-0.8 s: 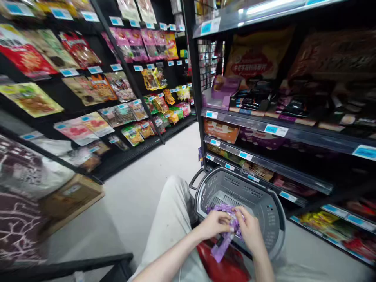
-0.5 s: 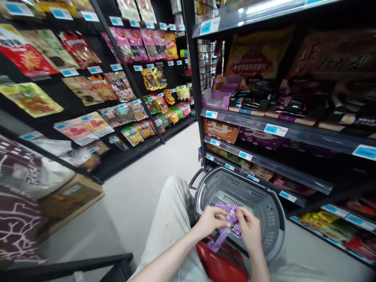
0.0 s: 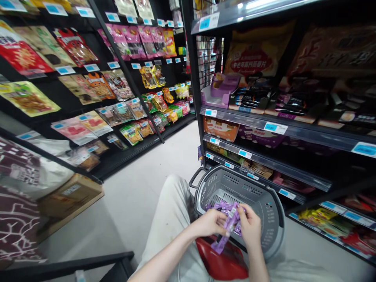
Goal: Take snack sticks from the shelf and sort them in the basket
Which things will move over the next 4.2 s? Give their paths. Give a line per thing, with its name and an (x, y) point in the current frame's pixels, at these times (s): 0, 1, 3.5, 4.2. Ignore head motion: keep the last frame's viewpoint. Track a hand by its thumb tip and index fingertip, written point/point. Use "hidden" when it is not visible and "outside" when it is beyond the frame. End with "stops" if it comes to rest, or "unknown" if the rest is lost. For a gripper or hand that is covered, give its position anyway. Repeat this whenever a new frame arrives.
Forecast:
bunch of purple snack sticks: (227, 228) (239, 212) hidden hidden
bunch of black snack sticks: hidden hidden (232, 182) (236, 204)
left hand: (231, 239)/(231, 232) (218, 209)/(219, 211) (226, 175)/(238, 182) (232, 211)/(235, 215)
right hand: (238, 208)/(235, 208) (262, 209)/(263, 209) (257, 165)/(250, 172) (243, 198)/(243, 195)

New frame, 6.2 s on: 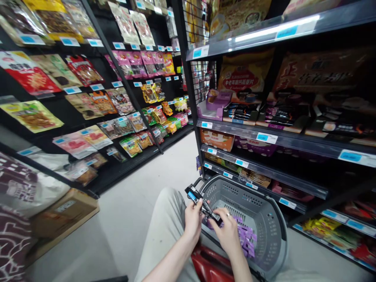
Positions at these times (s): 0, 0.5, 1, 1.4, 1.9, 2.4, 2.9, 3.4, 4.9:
bunch of black snack sticks: (204, 206) (201, 206) (206, 209) (210, 205) (207, 205) (204, 204) (205, 206) (201, 204) (222, 216)
left hand: (203, 199)/(204, 201) (201, 200)/(199, 199) (205, 201)/(203, 198) (214, 209)/(217, 211) (212, 206)/(216, 204) (208, 203)/(212, 200) (208, 204)/(211, 201) (203, 199)/(205, 198) (210, 211)/(214, 206)
right hand: (213, 220)/(212, 214) (215, 220)/(209, 211) (218, 217)/(213, 216) (219, 217)/(216, 212) (216, 215)/(217, 214) (218, 217)/(216, 212) (220, 218)/(217, 214) (219, 217)/(216, 212) (245, 212)/(242, 210)

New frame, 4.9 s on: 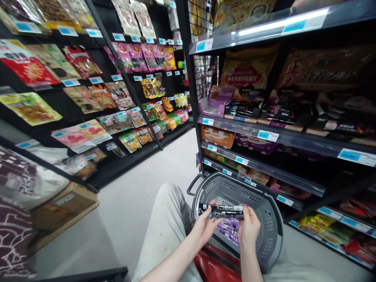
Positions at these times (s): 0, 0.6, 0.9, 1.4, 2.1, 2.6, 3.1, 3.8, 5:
bunch of black snack sticks: (222, 211) (227, 207) (233, 223) (229, 224) (212, 201) (220, 203) (229, 213) (231, 231) (235, 215)
left hand: (211, 206)/(214, 201) (212, 208)/(214, 208) (230, 246)/(225, 240) (231, 238)/(222, 235) (206, 199)/(207, 199) (205, 203)/(205, 198) (221, 227)/(220, 226) (234, 252)/(235, 244) (206, 203)/(209, 207)
right hand: (245, 208)/(242, 205) (244, 208)/(245, 204) (240, 206)/(241, 206) (231, 208)/(231, 206) (224, 212)/(225, 210) (239, 208)/(240, 205) (244, 208)/(247, 203) (243, 207)/(239, 209) (255, 217)/(254, 219)

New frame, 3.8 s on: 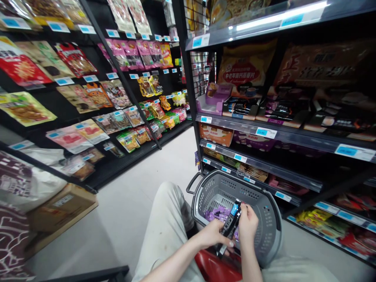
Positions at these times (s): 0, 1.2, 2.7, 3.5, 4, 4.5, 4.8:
bunch of black snack sticks: (230, 227) (234, 212) hidden hidden (234, 198) stops
bunch of black snack sticks: hidden hidden hidden (250, 160) (236, 205) (229, 226) (223, 233)
left hand: (234, 248)/(234, 240) (206, 201)/(208, 204) (237, 104)/(239, 99) (249, 170)/(246, 172) (232, 215)/(228, 215) (234, 239)/(235, 236) (227, 218)/(230, 225)
right hand: (242, 204)/(238, 206) (253, 213)/(253, 215) unknown

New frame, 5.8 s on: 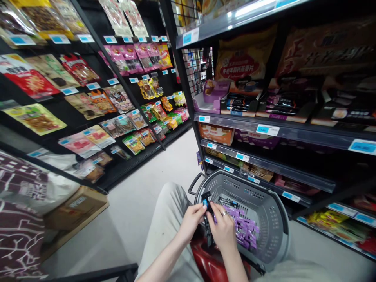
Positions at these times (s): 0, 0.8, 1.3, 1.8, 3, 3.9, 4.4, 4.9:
bunch of black snack sticks: (209, 219) (207, 212) (209, 211) (206, 212) (197, 203) (191, 203) (190, 199) (195, 200)
left hand: (208, 207)/(211, 209) (204, 208)/(202, 197) (211, 212)/(213, 203) (201, 202)/(202, 205) (197, 200)/(201, 196) (195, 201)/(199, 196) (200, 204)/(201, 197) (203, 206)/(205, 201)
right hand: (210, 214)/(210, 203) (211, 214)/(208, 207) (213, 212)/(211, 209) (209, 213)/(210, 214) (211, 215)/(211, 206) (213, 217)/(208, 208) (208, 215)/(206, 211) (209, 214)/(207, 213)

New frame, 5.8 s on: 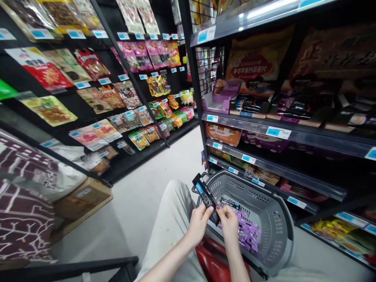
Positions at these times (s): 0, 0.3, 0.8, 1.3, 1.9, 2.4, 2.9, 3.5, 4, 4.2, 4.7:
bunch of black snack sticks: (207, 200) (199, 199) (201, 200) (205, 204) (212, 207) (233, 225) (227, 228) (211, 212) (212, 207) (215, 205) (223, 210)
left hand: (214, 207)/(216, 206) (209, 201)/(212, 199) (208, 200)/(214, 198) (199, 198)/(204, 195) (195, 197)/(198, 199) (217, 243)/(218, 241) (228, 240)/(219, 243) (212, 207)/(209, 199) (198, 198)/(199, 198) (195, 197)/(201, 200) (204, 212)/(206, 211)
right hand: (218, 206)/(222, 217) (217, 210)/(218, 212) (222, 208)/(220, 209) (218, 208)/(221, 208) (228, 207)/(229, 206) (248, 209)/(245, 208) (228, 220)/(225, 219) (219, 225)/(219, 222) (226, 219)/(227, 210) (232, 213)/(232, 208) (243, 209)/(242, 207)

